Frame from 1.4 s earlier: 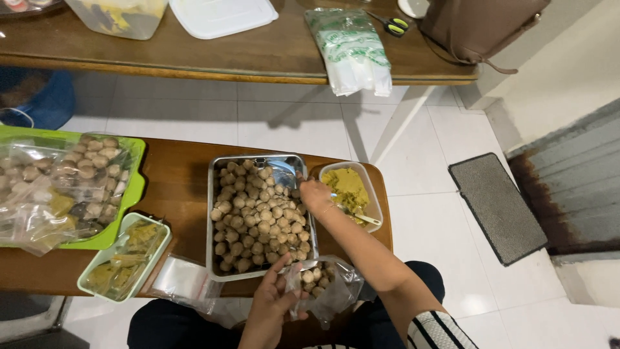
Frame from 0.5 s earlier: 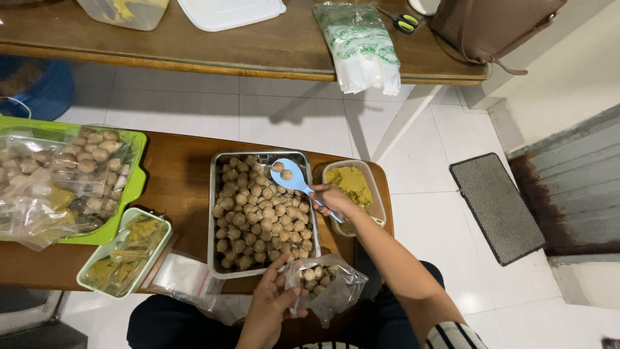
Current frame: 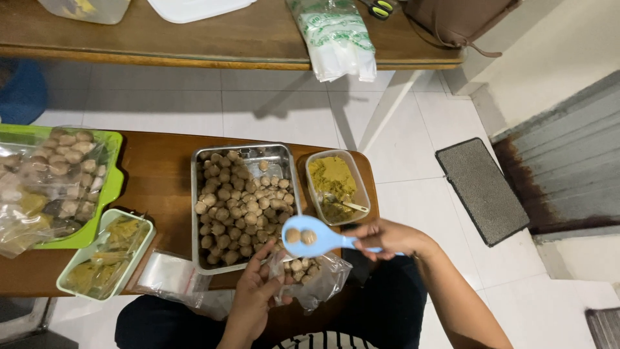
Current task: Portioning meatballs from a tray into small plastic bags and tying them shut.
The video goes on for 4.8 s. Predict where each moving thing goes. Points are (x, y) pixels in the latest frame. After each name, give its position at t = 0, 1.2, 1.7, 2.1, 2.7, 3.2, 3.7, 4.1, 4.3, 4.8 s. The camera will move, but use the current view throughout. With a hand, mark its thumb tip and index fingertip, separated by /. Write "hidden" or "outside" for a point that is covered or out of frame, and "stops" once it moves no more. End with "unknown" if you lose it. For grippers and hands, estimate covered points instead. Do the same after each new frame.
light blue plastic spoon: (325, 239) (306, 195) (278, 191) (283, 163) (283, 169) (276, 173) (286, 177) (310, 217) (328, 259) (334, 246)
scoop of three meatballs: hidden hidden hidden hidden hidden hidden (272, 165) (287, 209) (302, 260) hidden
right hand: (357, 248)/(339, 242) (340, 216)/(320, 202) (306, 214)/(289, 193) (308, 192)/(295, 168) (293, 186)/(296, 191) (284, 184)/(286, 177) (297, 194)/(298, 185) (336, 233)/(321, 223) (360, 267)/(341, 264) (362, 268)/(364, 257)

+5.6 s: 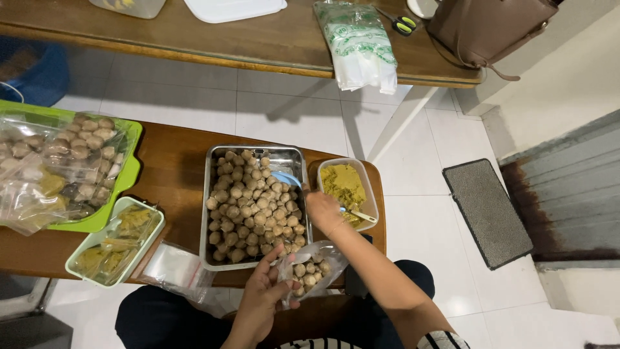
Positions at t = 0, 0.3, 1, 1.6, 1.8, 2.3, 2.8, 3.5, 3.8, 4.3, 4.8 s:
light blue plastic spoon: (293, 181) (298, 169) (288, 178) (286, 188) (288, 188) (290, 195) (289, 195) (319, 220) (331, 278) (326, 202) (294, 178)
clear plastic bag of meatballs: (311, 272) (312, 273) (309, 274) (312, 278) (312, 280) (316, 283) (316, 283) (312, 281) (314, 291) (314, 276) (312, 275)
scoop of two meatballs: hidden hidden (276, 170) (272, 181) (276, 178) (283, 183) (276, 186) (303, 208) (309, 279) hidden hidden
right hand: (317, 209)/(316, 212) (318, 193)/(316, 195) (298, 193)/(298, 183) (297, 203)/(297, 194) (300, 207)/(298, 196) (301, 210)/(298, 208) (300, 211)/(298, 205) (346, 237)/(331, 225) (359, 289)/(340, 282) (350, 225)/(340, 208) (313, 205)/(315, 211)

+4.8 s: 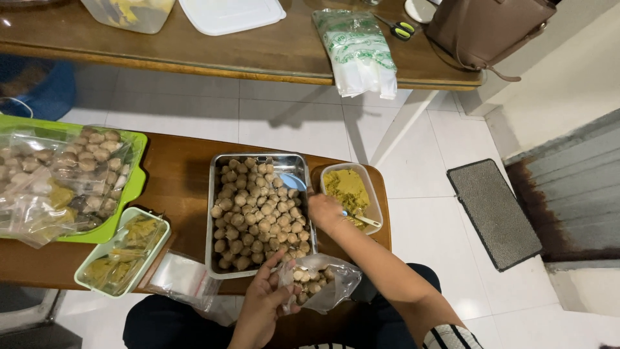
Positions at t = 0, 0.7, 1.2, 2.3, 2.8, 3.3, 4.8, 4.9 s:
light blue plastic spoon: (298, 184) (292, 192) (310, 201) (332, 202) (300, 183) (284, 185) (324, 210) (318, 212)
right hand: (318, 211)/(320, 216) (299, 207)/(301, 197) (326, 219)/(319, 209) (355, 227)/(344, 207) (311, 196)/(303, 180) (292, 197)/(290, 190) (352, 238)/(340, 219) (352, 236)/(332, 220)

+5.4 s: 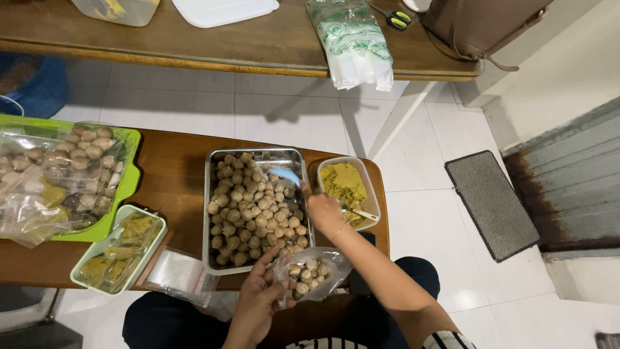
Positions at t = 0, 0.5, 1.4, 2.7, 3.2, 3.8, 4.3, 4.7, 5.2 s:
light blue plastic spoon: (292, 177) (289, 175) (302, 201) (290, 186) (288, 190) (289, 189) (327, 235) (327, 263) (305, 210)
clear plastic bag of meatballs: (310, 274) (309, 278) (314, 281) (309, 284) (310, 285) (313, 286) (311, 284) (311, 287) (310, 281)
scoop of two meatballs: hidden hidden hidden hidden (274, 183) (274, 177) (305, 227) hidden hidden
right hand: (317, 206)/(303, 182) (303, 199)/(296, 190) (325, 216)/(312, 206) (305, 205)/(303, 209) (300, 203)/(299, 195) (299, 204)/(298, 195) (357, 251)/(341, 242) (358, 288)/(336, 265) (336, 235)/(329, 224)

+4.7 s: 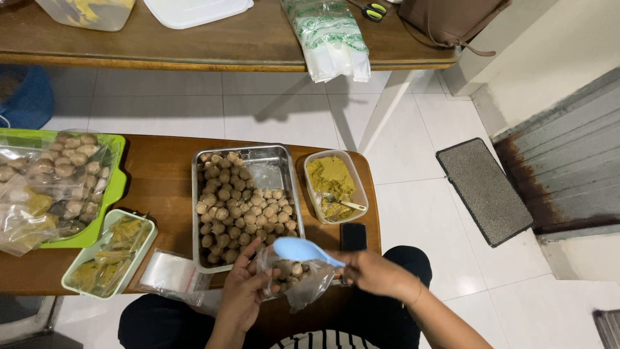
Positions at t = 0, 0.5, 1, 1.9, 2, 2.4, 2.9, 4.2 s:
light blue plastic spoon: (314, 252) (293, 203) (284, 176) (283, 181) (283, 182) (276, 188) (285, 188) (313, 253)
clear plastic bag of meatballs: (299, 276) (298, 271) (295, 267) (292, 265) (291, 265) (288, 268) (293, 267) (297, 276)
scoop of three meatballs: hidden hidden hidden hidden hidden (265, 183) (270, 178) (295, 260)
right hand: (345, 274)/(323, 253) (325, 226)/(317, 216) (311, 208)/(296, 182) (299, 202)/(291, 186) (295, 203)/(293, 204) (283, 202)/(286, 192) (294, 203)/(296, 192) (342, 270)/(324, 264)

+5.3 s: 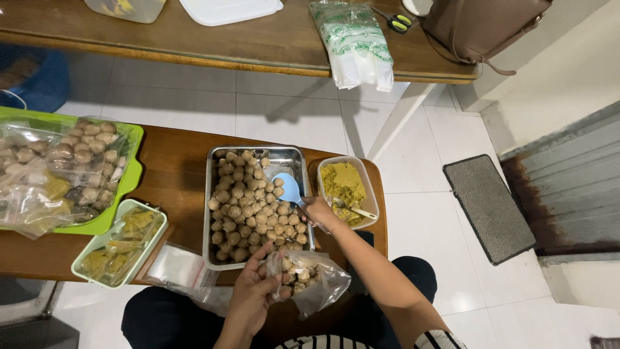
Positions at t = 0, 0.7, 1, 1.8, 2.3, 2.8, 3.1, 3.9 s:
light blue plastic spoon: (293, 194) (317, 216) (326, 254) (326, 195) (281, 174) (304, 172) (295, 179) (290, 194)
scoop of two meatballs: (278, 187) (298, 205) (301, 262) hidden hidden hidden hidden hidden
right hand: (305, 208)/(299, 200) (340, 234)/(329, 222) (359, 274)/(337, 258) (356, 222)/(343, 203) (308, 204)/(286, 177) (313, 187)/(304, 166) (312, 203)/(305, 188) (300, 208)/(300, 200)

